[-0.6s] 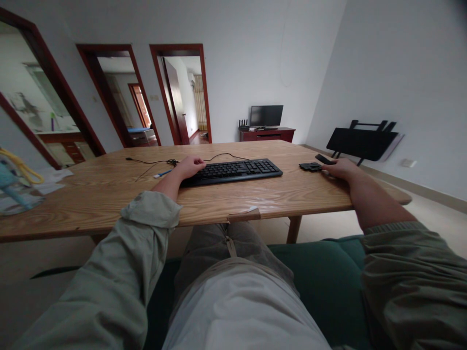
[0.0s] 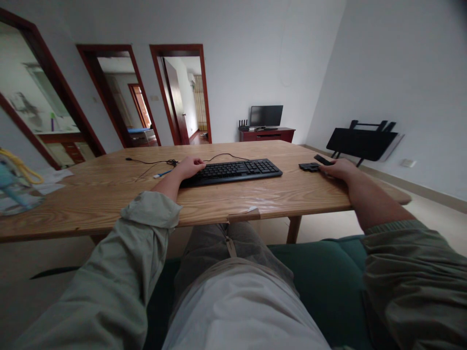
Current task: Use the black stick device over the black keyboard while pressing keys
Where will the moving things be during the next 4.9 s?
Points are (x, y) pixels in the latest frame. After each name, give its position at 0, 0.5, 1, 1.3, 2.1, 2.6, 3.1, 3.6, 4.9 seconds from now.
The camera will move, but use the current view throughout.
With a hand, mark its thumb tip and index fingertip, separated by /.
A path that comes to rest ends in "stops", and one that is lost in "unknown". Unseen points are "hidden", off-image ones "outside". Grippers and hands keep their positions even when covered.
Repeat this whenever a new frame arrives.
black stick-shaped cleaning brush: (324, 161) (324, 158) (323, 159) (324, 159) (333, 155) (325, 159) stops

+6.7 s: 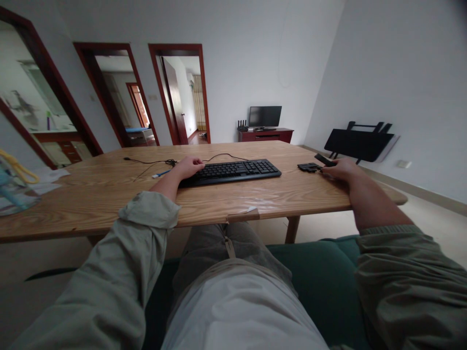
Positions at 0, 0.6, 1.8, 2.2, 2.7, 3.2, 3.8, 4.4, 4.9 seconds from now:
black stick-shaped cleaning brush: (328, 159) (326, 160) (325, 161) (323, 161) (321, 158) (319, 162) (320, 161) (328, 157) (326, 159)

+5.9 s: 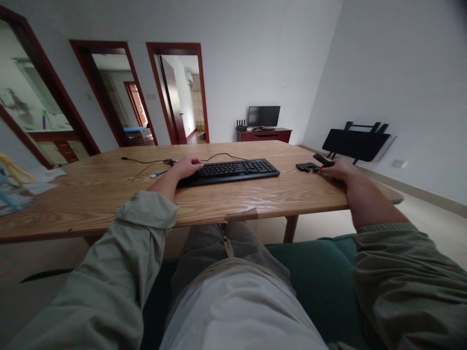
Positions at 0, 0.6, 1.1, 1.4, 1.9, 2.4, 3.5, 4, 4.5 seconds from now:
black stick-shaped cleaning brush: (323, 160) (322, 161) (316, 159) (316, 160) (315, 160) (314, 161) (315, 162) (314, 162) (323, 158)
right hand: (319, 172)/(322, 170) (317, 172)/(320, 169) (311, 169)/(311, 167) (309, 171)/(313, 171) (311, 171)/(310, 169) (308, 171)/(309, 169) (311, 173)/(312, 171) (310, 172)/(311, 171) (318, 166)/(321, 165)

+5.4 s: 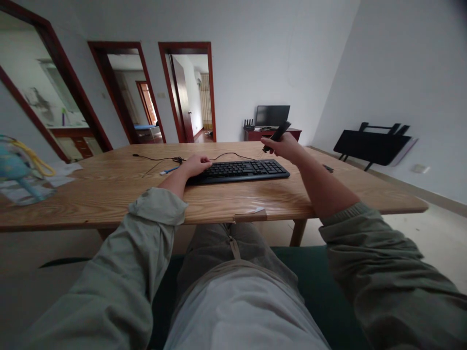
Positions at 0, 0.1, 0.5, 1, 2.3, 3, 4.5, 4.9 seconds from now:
black stick-shaped cleaning brush: (278, 135) (273, 146) (274, 149) (271, 148) (270, 151) stops
right hand: (263, 141)/(269, 148) (260, 149)/(267, 154) (261, 154)/(270, 160) (257, 155)/(265, 161) (255, 159)/(263, 165) (255, 158)/(264, 164) (260, 166)/(262, 166) (258, 165)/(259, 163)

